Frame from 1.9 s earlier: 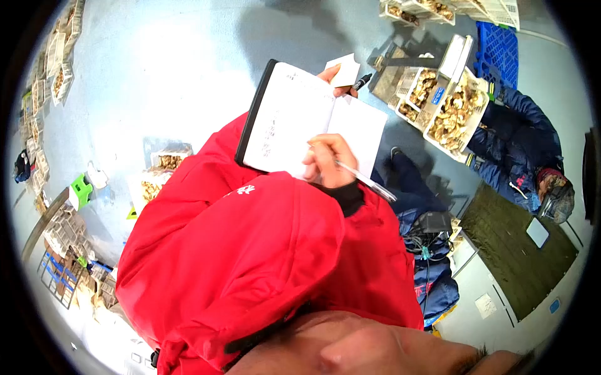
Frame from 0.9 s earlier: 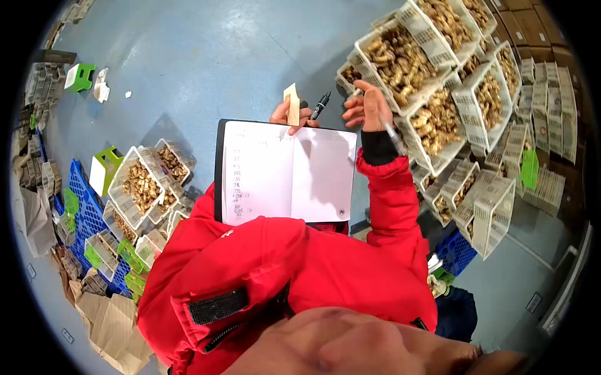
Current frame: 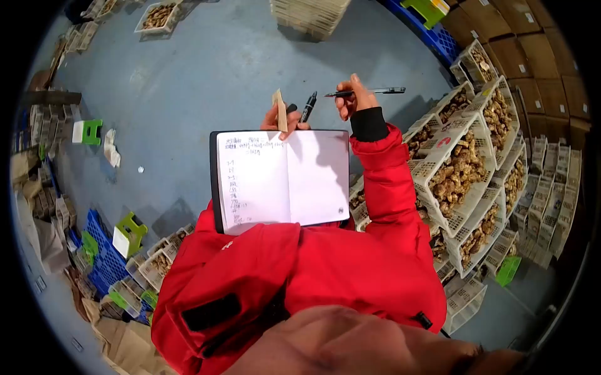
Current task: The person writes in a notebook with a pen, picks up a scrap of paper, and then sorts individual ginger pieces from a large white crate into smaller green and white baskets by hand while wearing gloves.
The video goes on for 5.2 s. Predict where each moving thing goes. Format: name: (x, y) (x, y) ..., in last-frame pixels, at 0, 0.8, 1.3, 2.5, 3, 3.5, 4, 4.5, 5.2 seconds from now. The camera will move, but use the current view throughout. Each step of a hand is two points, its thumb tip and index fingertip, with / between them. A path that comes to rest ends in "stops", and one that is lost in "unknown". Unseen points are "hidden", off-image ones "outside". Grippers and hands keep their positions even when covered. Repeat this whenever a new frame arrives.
black-covered notebook: (283, 180) (415, 3) outside outside outside outside outside (429, 22) (424, 23)
tan paper scrap: (280, 111) outside outside outside outside outside outside (414, 15) (412, 18)
thin clear pen: (366, 92) outside outside outside hidden hidden hidden hidden hidden
black marker: (308, 108) outside outside outside outside outside outside outside outside
black marker cap: (291, 109) outside outside hidden hidden hidden hidden (404, 31) (401, 37)
left hand: (278, 108)/(286, 108) outside outside outside outside outside outside (408, 46)/(418, 30) (402, 47)/(416, 35)
right hand: (356, 77)/(339, 89) outside/(458, 0) outside outside outside outside outside (405, 7)/(401, 3) (401, 9)/(397, 11)

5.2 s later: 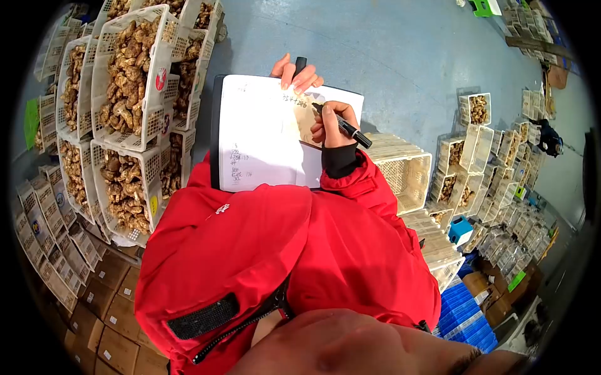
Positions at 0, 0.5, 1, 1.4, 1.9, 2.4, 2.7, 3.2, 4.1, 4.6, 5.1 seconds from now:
black-covered notebook: (282, 133) (282, 131) (281, 131) (282, 132) (281, 131) (282, 129) (281, 129) (278, 125) (272, 45) outside outside
tan paper scrap: (304, 116) (303, 113) (300, 113) (301, 113) (300, 110) (301, 107) (299, 106) (294, 98) outside outside hidden
black marker: (344, 126) (340, 125) (342, 124) (342, 125) (346, 127) (346, 124) (346, 124) (341, 117) (328, 49) outside hidden
black marker cap: (300, 66) (300, 64) (298, 65) (298, 65) (297, 64) (297, 63) (296, 63) (292, 59) outside outside hidden
left hand: (290, 58)/(284, 88) (289, 58)/(284, 87) (287, 58)/(281, 88) (288, 59)/(282, 88) (287, 59)/(282, 87) (286, 59)/(281, 86) (286, 58)/(281, 85) (282, 53)/(277, 81) outside/(272, 9) outside unknown
right hand: (328, 107)/(327, 109) (320, 107)/(324, 110) (325, 108)/(327, 111) (324, 107)/(327, 111) (328, 108)/(329, 112) (331, 106)/(331, 110) (328, 107)/(330, 111) (324, 100)/(325, 104) (308, 49)/(322, 29) outside unknown

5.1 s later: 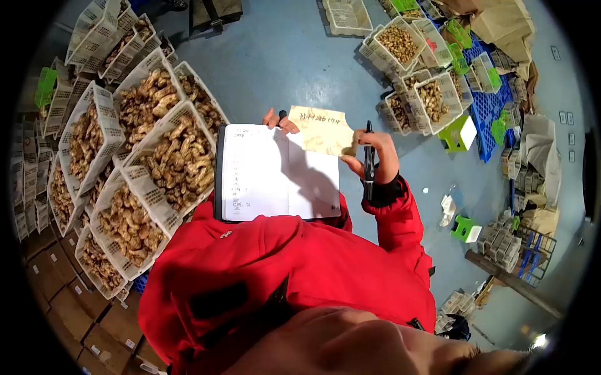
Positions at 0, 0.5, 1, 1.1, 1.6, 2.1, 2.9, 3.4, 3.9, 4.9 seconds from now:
black-covered notebook: (280, 173) (308, 41) outside outside outside outside outside outside outside outside
tan paper scrap: (322, 131) outside outside outside outside outside hidden hidden hidden hidden
black marker: (369, 161) outside outside outside outside outside outside outside outside outside
black marker cap: (283, 115) (293, 5) outside outside outside outside outside outside outside hidden
left hand: (272, 112)/(271, 129) (283, 5)/(287, 12) outside outside outside outside outside outside outside outside
right hand: (345, 156)/(363, 139) outside outside outside outside outside outside outside outside outside

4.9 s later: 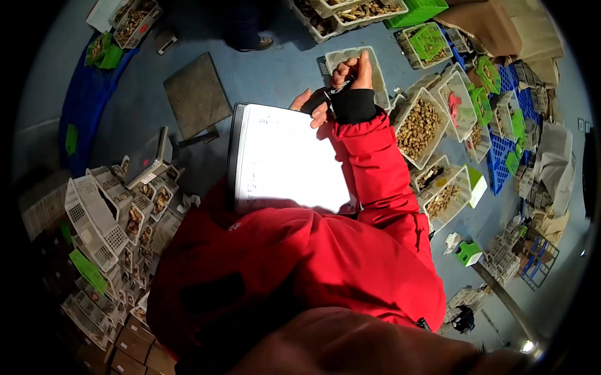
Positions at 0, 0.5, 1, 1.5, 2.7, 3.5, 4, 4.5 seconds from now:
black-covered notebook: (291, 159) (284, 166) (289, 243) (336, 290) (335, 366) (291, 372) outside outside
black marker: (336, 91) (318, 94) (309, 151) (293, 167) hidden (271, 373) outside outside
left hand: (309, 89)/(314, 114) (292, 92)/(306, 118) (250, 210)/(261, 213) (288, 294)/(296, 297) (334, 371)/(328, 373) outside outside outside
right hand: (368, 54)/(349, 63) (335, 58)/(324, 75) (303, 117)/(304, 128) (269, 155)/(275, 163) (317, 360)/(321, 357) (276, 374)/(277, 371) outside outside

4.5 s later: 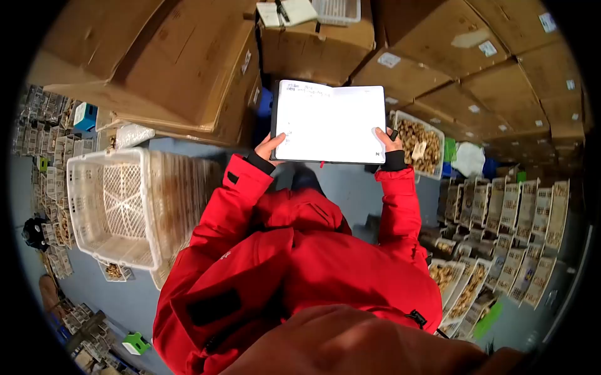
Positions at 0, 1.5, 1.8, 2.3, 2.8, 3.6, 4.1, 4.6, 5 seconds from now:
black-covered notebook: (330, 123) (344, 28) stops
black marker: (393, 137) (353, 30) (348, 26) (346, 21) (356, 40) (209, 198) (206, 186) (203, 201) (190, 251)
black marker: (283, 10) (283, 10) (283, 10) (283, 10) (283, 10) (283, 10) (283, 10) (273, 45) (124, 185)
left hand: (280, 134)/(290, 126) (340, 41)/(344, 44) (325, 54)/(328, 58) (275, 117)/(280, 120) (264, 134)/(269, 133) (208, 189)/(213, 185) (202, 177)/(207, 173) (199, 195)/(205, 184) (190, 245)/(192, 235)
right hand: (378, 130)/(376, 128) (351, 36)/(349, 29) (349, 36)/(347, 23) (344, 29)/(348, 20) (348, 41)/(349, 39) (256, 68)/(252, 63) (273, 19)/(275, 15) (288, 49)/(291, 48) (134, 172)/(133, 166)

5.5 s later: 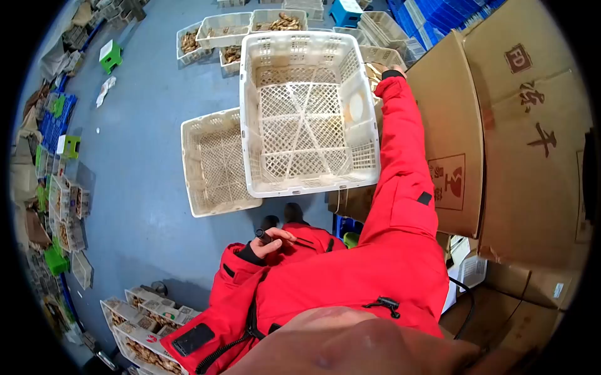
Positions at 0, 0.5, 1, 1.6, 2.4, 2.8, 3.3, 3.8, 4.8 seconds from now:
black marker: (264, 237) (291, 234) (308, 313) hidden hidden hidden hidden hidden hidden
left hand: (278, 241)/(287, 238) (299, 247)/(302, 249) (306, 296)/(315, 290) (355, 301)/(359, 298) (389, 298)/(392, 296) (414, 293)/(415, 292) (417, 284)/(414, 280) (385, 298)/(386, 307) (160, 310)/(167, 309)
right hand: (382, 65)/(388, 65) (297, 245)/(291, 225) (308, 319)/(310, 314) (348, 310)/(350, 306) (401, 294)/(404, 289) (431, 288)/(424, 285) (427, 278)/(417, 281) (387, 298)/(374, 311) (152, 309)/(160, 318)

